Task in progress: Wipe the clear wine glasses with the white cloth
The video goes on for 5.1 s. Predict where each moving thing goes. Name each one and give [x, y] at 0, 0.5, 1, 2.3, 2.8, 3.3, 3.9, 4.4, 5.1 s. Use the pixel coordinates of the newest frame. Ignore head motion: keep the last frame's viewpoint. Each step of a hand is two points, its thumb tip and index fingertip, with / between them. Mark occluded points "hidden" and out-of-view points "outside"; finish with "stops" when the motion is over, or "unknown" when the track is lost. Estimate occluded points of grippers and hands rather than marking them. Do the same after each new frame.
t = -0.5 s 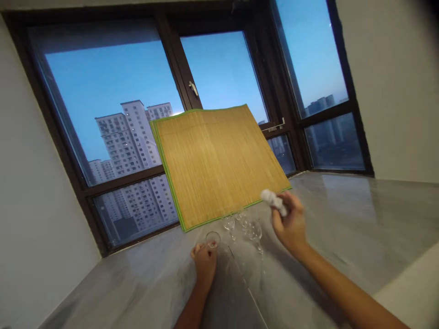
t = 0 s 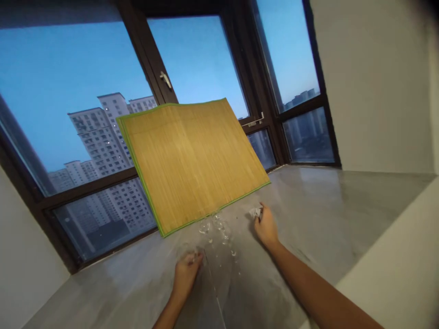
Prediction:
white cloth: [256, 214] [254, 217] [255, 217] [257, 221] [257, 224] [257, 223] [257, 224] [257, 224] [254, 225]
clear wine glass: [193, 257] [207, 238] [207, 237] [207, 249] [207, 249] [205, 245] [173, 259] [157, 265] [158, 269]
left hand: [203, 254]/[203, 264] [215, 246]/[213, 255] [219, 251]/[216, 239] [218, 259]/[219, 253] [219, 259]/[218, 244] [216, 258]/[214, 243] [181, 269]/[180, 257] [173, 278]/[172, 267] [168, 279]/[168, 270]
right hand: [258, 216]/[261, 204] [257, 220]/[257, 206] [257, 220]/[257, 208] [259, 222]/[259, 212] [260, 221]/[260, 212] [259, 222]/[259, 213] [259, 222]/[259, 213] [259, 222]/[258, 214] [256, 226]/[254, 220]

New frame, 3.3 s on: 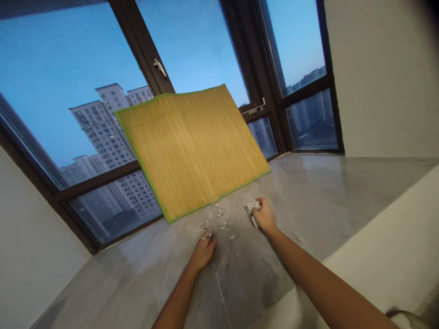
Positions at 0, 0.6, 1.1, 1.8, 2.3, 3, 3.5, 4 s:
white cloth: [253, 209] [254, 210] [253, 210] [250, 212] [253, 214] [259, 218] stops
clear wine glass: [205, 229] [177, 241] [163, 246] [164, 250] [165, 248] stops
clear wine glass: [226, 224] [226, 224] [226, 224] [226, 224] [226, 224] [226, 224] [218, 222] [202, 227]
left hand: [214, 240]/[214, 228] [184, 250]/[183, 240] [177, 257]/[176, 248] [172, 258]/[173, 251] [174, 257]/[173, 253] [172, 263]/[176, 247] stops
right hand: [256, 209]/[256, 200] [255, 208]/[256, 200] [255, 209]/[255, 201] [253, 212]/[251, 207] [252, 209]/[255, 197] [218, 228]/[228, 202] [212, 230]/[220, 207] [197, 235]/[206, 215]

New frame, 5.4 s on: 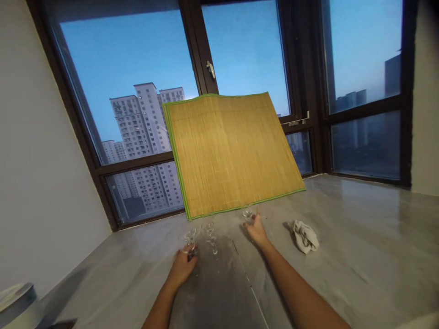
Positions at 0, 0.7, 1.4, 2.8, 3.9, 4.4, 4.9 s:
white cloth: [305, 237] [305, 237] [305, 237] [315, 242] [271, 229] [268, 231] [267, 227]
clear wine glass: [249, 217] [233, 237] [217, 245] [211, 249] [210, 250] [210, 252] [242, 242]
left hand: [195, 257]/[198, 247] [196, 255]/[198, 250] [199, 252]/[197, 251] [198, 249]/[200, 260] [214, 256]/[211, 249] [221, 260]/[215, 254] [244, 248]/[242, 238]
right hand: [245, 222]/[254, 209] [231, 240]/[233, 227] [216, 257]/[217, 238] [289, 225]/[286, 208] [280, 232]/[278, 217] [274, 236]/[274, 221] [274, 234]/[275, 214]

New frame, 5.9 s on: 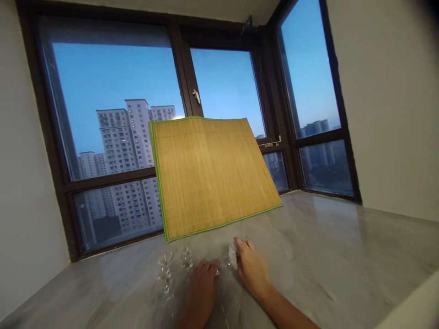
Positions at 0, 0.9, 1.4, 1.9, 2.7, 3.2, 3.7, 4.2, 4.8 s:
white cloth: [233, 255] [232, 253] [230, 258] [228, 270] [234, 263] [233, 262] [234, 262] [236, 258] [234, 257]
clear wine glass: [224, 264] [224, 261] [224, 266] [225, 275] [231, 269] [230, 269] [230, 267] [230, 263] [225, 260]
left hand: [213, 275]/[219, 263] [213, 277]/[216, 265] [214, 281]/[217, 267] [220, 283]/[224, 272] [221, 277]/[224, 280] [219, 276]/[223, 279] [219, 276]/[223, 280] [220, 275]/[224, 279] [222, 273]/[226, 277]
right hand: [245, 257]/[234, 240] [239, 264]/[238, 234] [232, 267]/[231, 237] [232, 255]/[231, 240] [240, 247]/[238, 237] [236, 250]/[237, 237] [235, 250]/[239, 236] [241, 243]/[246, 235] [236, 251]/[240, 239]

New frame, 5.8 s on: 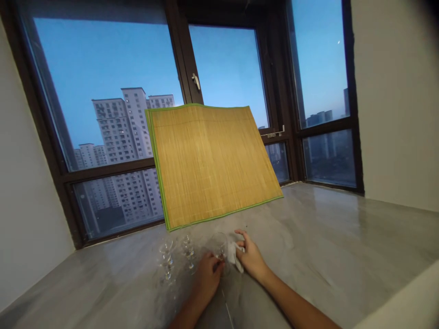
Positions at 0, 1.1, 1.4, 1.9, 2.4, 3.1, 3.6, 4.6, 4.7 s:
white cloth: [234, 253] [248, 286] stops
clear wine glass: [222, 250] [224, 253] [232, 241] [245, 236] [245, 235] [248, 235] [246, 234] [242, 231] [240, 228]
clear wine glass: [188, 249] [188, 249] [188, 249] [188, 249] [188, 249] [188, 249] [186, 247] [204, 251] [204, 252]
left hand: [223, 261]/[225, 264] [228, 266]/[230, 253] [228, 270]/[224, 248] [228, 269]/[230, 266] [232, 279]/[233, 262] [198, 252]/[187, 244] [194, 251]/[182, 250] [208, 249]/[202, 246] [209, 249]/[202, 245]
right hand: [233, 247]/[234, 232] [223, 266]/[225, 230] [228, 246]/[236, 223] [239, 235]/[250, 220] [242, 233]/[254, 219] [245, 232]/[257, 222] unknown

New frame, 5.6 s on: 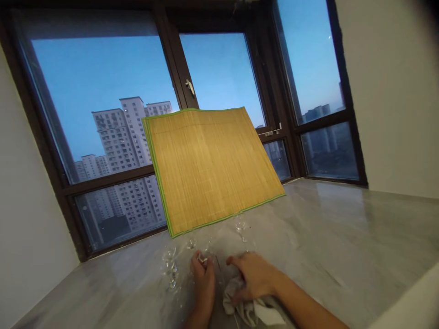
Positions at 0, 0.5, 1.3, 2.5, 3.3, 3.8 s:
white cloth: [244, 300] [245, 258] [237, 260] [243, 254] [236, 252] [242, 251]
clear wine glass: [204, 256] [208, 258] [222, 261] [231, 259] [226, 254] [225, 253]
left hand: [208, 257]/[200, 252] [209, 259]/[200, 252] [222, 268]/[218, 254] [225, 268]/[223, 254] [220, 263]/[216, 251] [221, 263]/[216, 249]
right hand: [236, 301]/[228, 263] [246, 267]/[239, 239] [237, 267]/[226, 243] [245, 250]/[240, 232] [240, 257]/[235, 233] [239, 257]/[231, 231]

